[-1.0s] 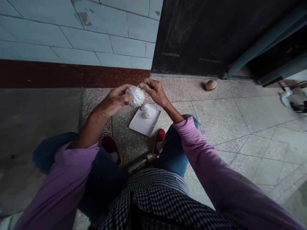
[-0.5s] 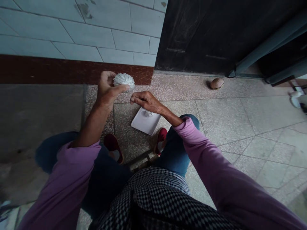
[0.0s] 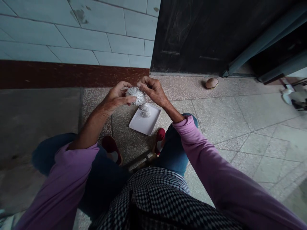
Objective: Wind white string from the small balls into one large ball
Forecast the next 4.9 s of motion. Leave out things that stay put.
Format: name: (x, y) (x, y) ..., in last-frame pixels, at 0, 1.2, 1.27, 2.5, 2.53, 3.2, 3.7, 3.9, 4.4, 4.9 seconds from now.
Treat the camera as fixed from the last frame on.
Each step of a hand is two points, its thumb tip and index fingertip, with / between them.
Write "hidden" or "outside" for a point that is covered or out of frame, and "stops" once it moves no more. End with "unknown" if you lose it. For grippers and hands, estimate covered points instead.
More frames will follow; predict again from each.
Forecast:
large white string ball: (135, 96) (135, 98) (137, 100) (136, 99) (137, 100) (122, 83) (131, 95) (135, 98) (121, 82) (136, 99)
left hand: (135, 101)/(131, 89) (137, 96)/(134, 94) (137, 95)/(135, 96) (138, 99)/(139, 96) (139, 99)/(139, 96) (123, 82)/(120, 81) (136, 92)/(130, 91) (136, 95)/(133, 94) (125, 85)/(119, 78) (139, 100)/(137, 93)
right hand: (129, 78)/(142, 89) (128, 76)/(141, 90) (129, 73)/(143, 88) (131, 75)/(143, 89) (130, 76)/(143, 89) (122, 84)/(132, 95) (126, 79)/(138, 92) (129, 80)/(142, 90) (123, 89)/(131, 96) (130, 76)/(144, 90)

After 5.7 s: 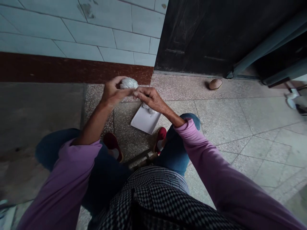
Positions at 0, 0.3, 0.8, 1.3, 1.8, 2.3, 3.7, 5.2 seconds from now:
large white string ball: (128, 85) (142, 96) (138, 92) (127, 85) (139, 95) (125, 83) (134, 85) hidden
left hand: (135, 89)/(129, 81) (143, 95)/(141, 94) (139, 90)/(137, 87) (135, 87)/(126, 83) (140, 92)/(138, 92) (133, 85)/(123, 78) (135, 84)/(129, 80) unknown
right hand: (124, 90)/(135, 101) (134, 72)/(148, 87) (133, 72)/(144, 87) (122, 95)/(134, 103) (132, 76)/(145, 88) (123, 96)/(133, 104) (132, 75)/(141, 89) (137, 86)/(146, 96)

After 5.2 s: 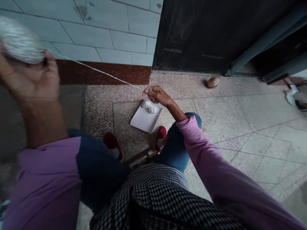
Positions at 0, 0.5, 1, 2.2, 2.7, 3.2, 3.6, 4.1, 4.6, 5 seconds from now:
large white string ball: hidden hidden hidden (142, 90) (127, 81) (139, 94) (123, 79) (138, 94) (131, 84) (126, 82)
right hand: (135, 85)/(144, 95) (169, 80)/(173, 88) (186, 85)/(188, 91) (134, 73)/(146, 86) (125, 92)/(137, 100) (132, 74)/(147, 87) (124, 93)/(133, 101) (136, 74)/(144, 89) (130, 79)/(140, 91) (127, 94)/(135, 102)

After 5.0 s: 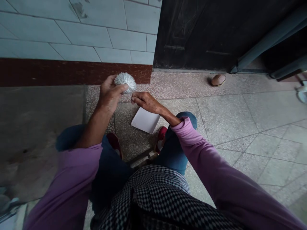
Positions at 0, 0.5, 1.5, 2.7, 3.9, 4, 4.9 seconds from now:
large white string ball: (125, 83) (138, 98) hidden (127, 88) (133, 92) (131, 90) (139, 100)
left hand: (130, 87)/(120, 78) (139, 97)/(137, 92) unknown
right hand: (126, 96)/(134, 104) (130, 78)/(149, 89) (125, 92)/(136, 100) (132, 96)/(135, 104) (130, 80)/(137, 90) (131, 85)/(135, 92) (132, 76)/(145, 92)

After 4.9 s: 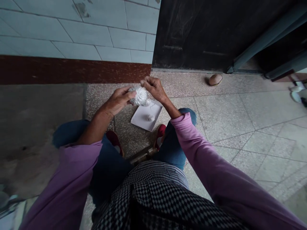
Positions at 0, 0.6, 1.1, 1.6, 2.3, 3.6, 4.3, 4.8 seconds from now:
large white string ball: (138, 96) (125, 85) (139, 98) (123, 83) (138, 98) (136, 96) (130, 90) (125, 89)
left hand: (140, 92)/(136, 92) (133, 87)/(123, 81) (141, 100)/(139, 94) (129, 82)/(122, 79) (141, 99)/(139, 95) (138, 97)/(135, 90) (133, 90)/(126, 85) (133, 89)/(120, 84)
right hand: (132, 72)/(144, 88) (120, 90)/(132, 99) (129, 76)/(146, 88) (125, 88)/(133, 95) (129, 79)/(145, 89) (127, 80)/(146, 89) (126, 79)/(139, 89) (125, 97)/(135, 103)

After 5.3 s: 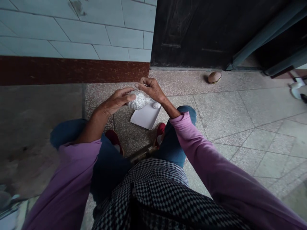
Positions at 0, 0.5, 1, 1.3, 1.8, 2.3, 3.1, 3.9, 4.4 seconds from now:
large white string ball: (137, 100) (122, 84) (126, 90) (136, 99) (130, 87) (122, 86) (127, 85) (135, 95) (135, 95)
left hand: (138, 94)/(135, 94) (124, 83)/(118, 79) (131, 96)/(126, 86) (136, 102)/(138, 93) (133, 89)/(128, 82) (131, 86)/(119, 81) (131, 85)/(128, 81) (139, 95)/(134, 91) (139, 96)/(136, 90)
right hand: (124, 82)/(142, 88) (127, 92)/(132, 98) (122, 89)/(134, 97) (126, 81)/(142, 89) (125, 78)/(138, 88) (121, 99)/(131, 103) (121, 80)/(138, 89) (128, 72)/(141, 87) (127, 75)/(142, 86)

